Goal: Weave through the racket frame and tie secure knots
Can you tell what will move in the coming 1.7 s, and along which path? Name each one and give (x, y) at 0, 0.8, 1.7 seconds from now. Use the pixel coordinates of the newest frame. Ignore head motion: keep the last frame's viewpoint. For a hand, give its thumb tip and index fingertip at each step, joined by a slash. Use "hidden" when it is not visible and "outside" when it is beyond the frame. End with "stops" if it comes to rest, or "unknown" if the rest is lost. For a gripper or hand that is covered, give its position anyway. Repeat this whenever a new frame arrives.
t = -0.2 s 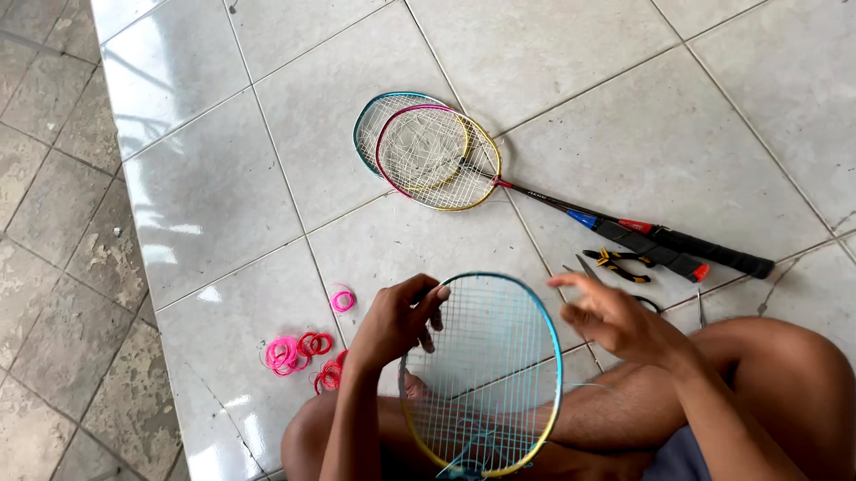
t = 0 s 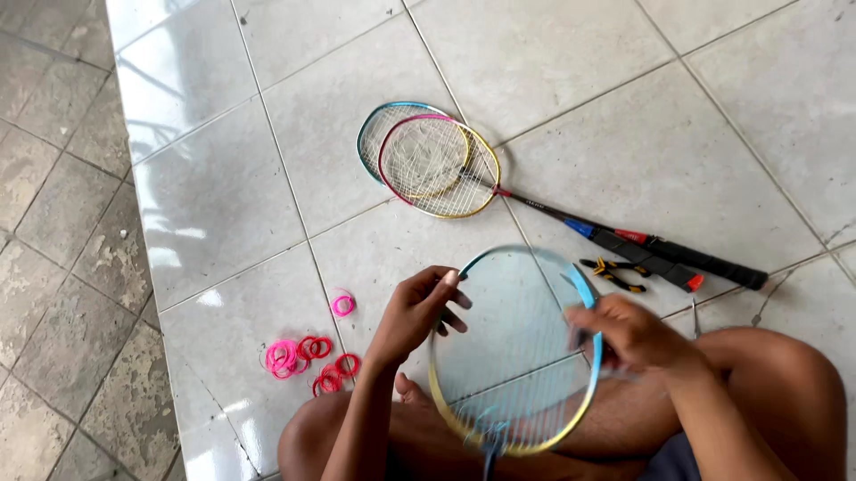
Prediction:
blue and yellow badminton racket with blue strings: (506, 394) (416, 227) (505, 135)
left hand: (457, 273)/(467, 280) (438, 262)/(444, 248) (549, 151)/(542, 150)
right hand: (568, 310)/(589, 357) (503, 363)/(491, 347) (637, 215)/(648, 202)

